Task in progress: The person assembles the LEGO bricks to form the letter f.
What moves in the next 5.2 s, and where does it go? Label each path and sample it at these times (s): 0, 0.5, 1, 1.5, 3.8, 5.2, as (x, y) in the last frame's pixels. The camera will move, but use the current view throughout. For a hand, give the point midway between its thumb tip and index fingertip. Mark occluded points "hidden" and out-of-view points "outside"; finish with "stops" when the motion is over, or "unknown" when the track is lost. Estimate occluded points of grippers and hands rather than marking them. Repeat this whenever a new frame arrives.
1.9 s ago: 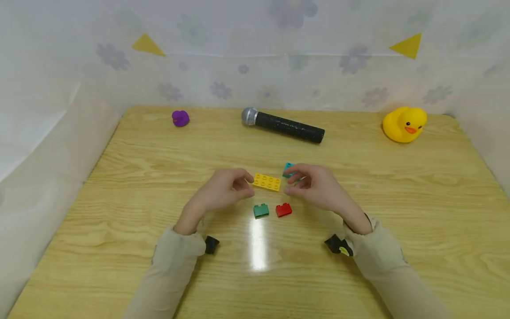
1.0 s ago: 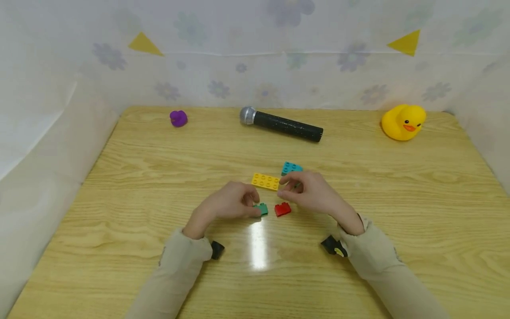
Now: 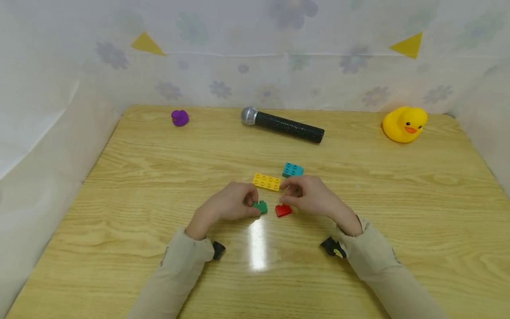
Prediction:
right hand: (283, 195) (284, 194) (283, 195) (283, 197) (286, 206) (287, 207)

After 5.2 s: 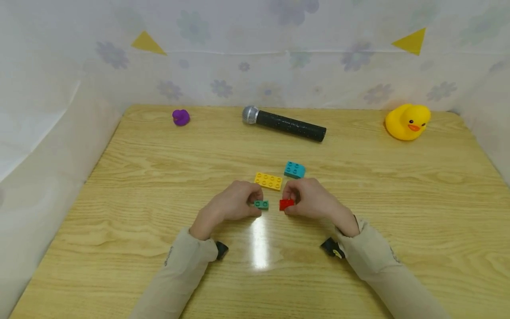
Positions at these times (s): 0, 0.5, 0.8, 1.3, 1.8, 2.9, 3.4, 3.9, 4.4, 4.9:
small red LEGO brick: (286, 205) (285, 203) (285, 202) (281, 192) (278, 190) (270, 202) (270, 204) (271, 204) (274, 203) (273, 200)
right hand: (289, 207) (287, 206) (286, 204) (283, 195) (280, 191) (271, 204) (270, 207) (272, 208) (273, 207) (275, 205)

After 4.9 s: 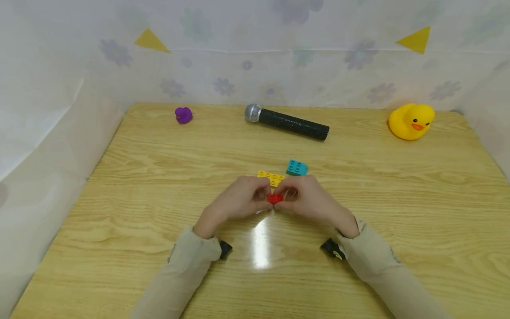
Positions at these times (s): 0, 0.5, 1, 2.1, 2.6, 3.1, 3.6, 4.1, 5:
right hand: (277, 203) (278, 203) (278, 203) (278, 203) (277, 204) (278, 201) (280, 194) (287, 178) (283, 191)

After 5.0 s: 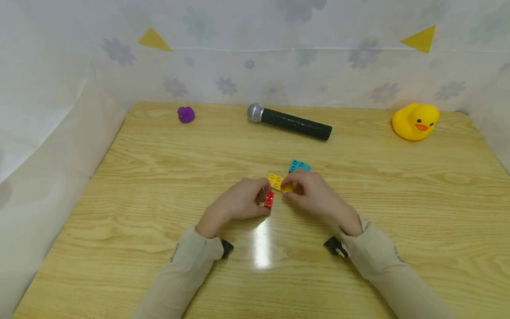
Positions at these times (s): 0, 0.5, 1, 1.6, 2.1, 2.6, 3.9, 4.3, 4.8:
long yellow LEGO brick: (280, 183) (284, 191) (286, 191) (289, 178) (282, 180) (278, 190) (275, 193) stops
right hand: (285, 191) (287, 197) (289, 192) (291, 180) (286, 181) (279, 192) (276, 196) stops

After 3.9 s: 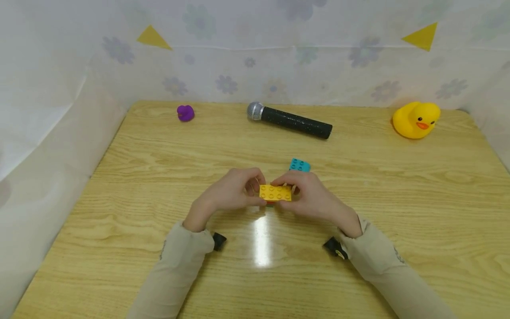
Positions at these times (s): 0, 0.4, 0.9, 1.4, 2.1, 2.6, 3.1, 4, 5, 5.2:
small green LEGO brick: (308, 183) (308, 183) (308, 183) (308, 183) (308, 183) (308, 183) (308, 183) (310, 184) (306, 193) (307, 194)
right hand: (277, 195) (277, 195) (277, 196) (280, 195) (292, 181) (308, 164) (308, 167) (312, 187) (306, 194) (305, 195)

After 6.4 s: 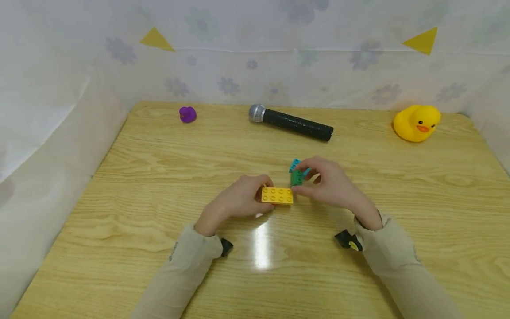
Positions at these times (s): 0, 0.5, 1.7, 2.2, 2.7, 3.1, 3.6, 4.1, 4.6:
small green LEGO brick: (296, 178) (284, 188) (279, 194) (279, 196) (277, 193) stops
right hand: (296, 182) (283, 192) (278, 197) (276, 198) (279, 195) (279, 193) (280, 194) (282, 193) (305, 167)

